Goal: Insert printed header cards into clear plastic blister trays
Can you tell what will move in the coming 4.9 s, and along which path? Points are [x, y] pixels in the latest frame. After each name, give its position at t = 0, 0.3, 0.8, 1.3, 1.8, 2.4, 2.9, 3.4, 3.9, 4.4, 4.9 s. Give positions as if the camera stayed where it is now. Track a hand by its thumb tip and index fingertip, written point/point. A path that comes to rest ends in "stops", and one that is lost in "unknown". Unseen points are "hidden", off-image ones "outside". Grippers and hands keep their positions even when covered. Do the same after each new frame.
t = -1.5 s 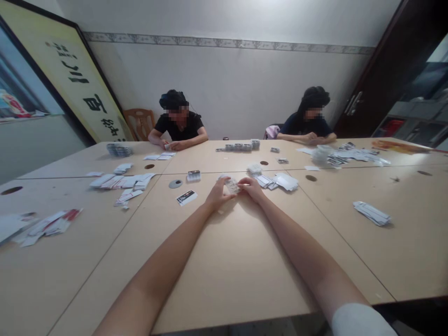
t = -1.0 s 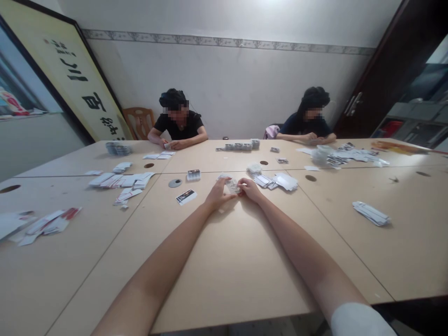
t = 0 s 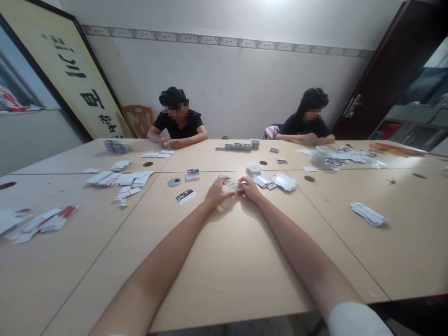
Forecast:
left hand: [235, 192]/[230, 179] [235, 192]/[231, 179] [235, 192]/[230, 179] [235, 192]/[229, 178] [234, 187]/[233, 182] [233, 185]/[233, 185] [231, 184]/[232, 185] [231, 186]/[229, 186] [230, 186]/[227, 187] [232, 185]/[228, 187] [217, 171]/[217, 173]

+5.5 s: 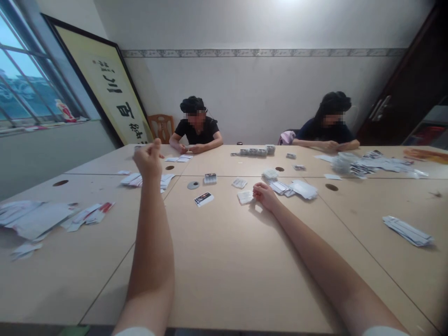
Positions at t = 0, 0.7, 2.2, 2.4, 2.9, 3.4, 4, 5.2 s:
left hand: [156, 144]/[161, 156] [189, 168]/[186, 162] [253, 201]/[249, 189] [254, 201]/[250, 189] [254, 201]/[251, 189] [253, 202]/[251, 189] [253, 199]/[250, 188] [252, 195]/[246, 183]
right hand: [253, 187]/[256, 188] [260, 181]/[261, 186] [252, 188]/[249, 187] stops

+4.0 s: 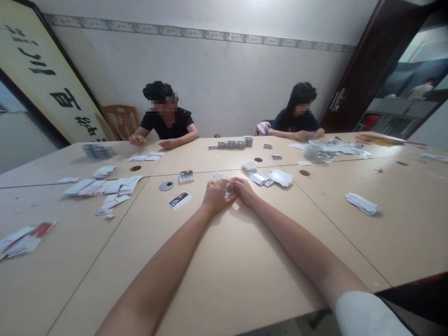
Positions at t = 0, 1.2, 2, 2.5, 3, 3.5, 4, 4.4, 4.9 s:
left hand: [234, 195]/[230, 184] [233, 191]/[225, 179] [228, 188]/[224, 183] [231, 191]/[227, 175] [232, 191]/[226, 175] [233, 191]/[227, 176] [231, 188]/[225, 176] [231, 189]/[225, 181] [230, 188]/[224, 181]
right hand: [230, 182]/[229, 182] [228, 184]/[229, 179] [234, 178]/[236, 172] [231, 183]/[235, 173] [227, 185]/[229, 177] [229, 187]/[229, 178] [230, 184]/[230, 178] [227, 187]/[228, 184] [228, 190]/[229, 186]

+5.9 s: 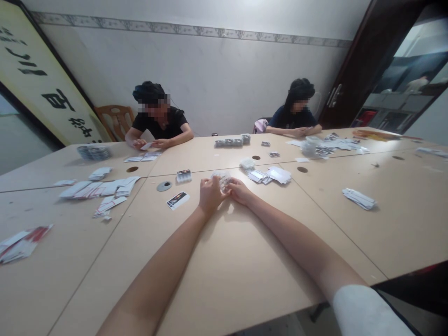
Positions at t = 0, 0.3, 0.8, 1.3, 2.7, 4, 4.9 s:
clear plastic blister tray with small parts: [225, 185] [225, 185] [224, 185] [224, 185] [225, 184] [225, 184] [214, 144]
left hand: [230, 188]/[221, 181] [230, 188]/[221, 180] [228, 188]/[220, 179] [228, 187]/[220, 179] [230, 187]/[221, 180] [230, 187]/[220, 179] [223, 158]/[203, 137]
right hand: [225, 188]/[225, 184] [225, 188]/[225, 184] [223, 186]/[222, 181] [224, 184]/[223, 180] [227, 188]/[225, 182] [225, 188]/[225, 181] [232, 136]/[237, 128]

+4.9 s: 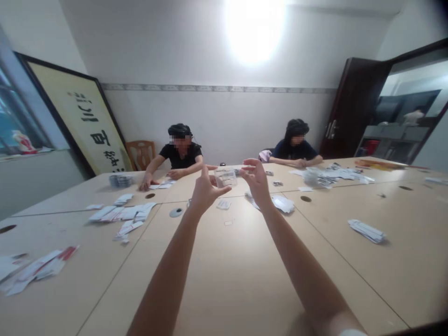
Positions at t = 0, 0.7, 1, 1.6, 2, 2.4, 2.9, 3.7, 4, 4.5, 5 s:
clear plastic blister tray with small parts: [225, 177] [225, 190] stops
left hand: [232, 189]/[218, 172] [234, 208]/[223, 168] [234, 207]/[223, 171] [233, 205]/[224, 172] [230, 205]/[217, 168] [228, 203]/[218, 170] [227, 204]/[220, 172] [231, 203]/[221, 169] stops
right hand: [239, 172]/[243, 165] [229, 195]/[227, 199] [230, 195]/[227, 201] [234, 192]/[232, 202] [231, 193]/[232, 199] [228, 194]/[226, 199] [229, 194]/[229, 201] [229, 194]/[230, 194] [229, 193]/[228, 200] [231, 193]/[231, 202] [230, 195]/[228, 197]

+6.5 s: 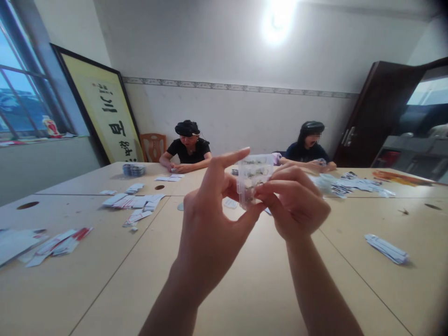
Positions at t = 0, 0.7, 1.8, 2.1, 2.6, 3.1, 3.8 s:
left hand: [261, 201]/[249, 154] [266, 203]/[250, 160] [259, 200]/[252, 159] [265, 204]/[257, 159] [266, 208]/[260, 159] [269, 207]/[258, 157] [269, 203]/[248, 152]
right hand: [262, 189]/[259, 195] [263, 190]/[258, 200] [260, 194]/[262, 201] [264, 192]/[265, 201] [268, 192]/[269, 202] [268, 195]/[273, 200] [270, 183]/[273, 191]

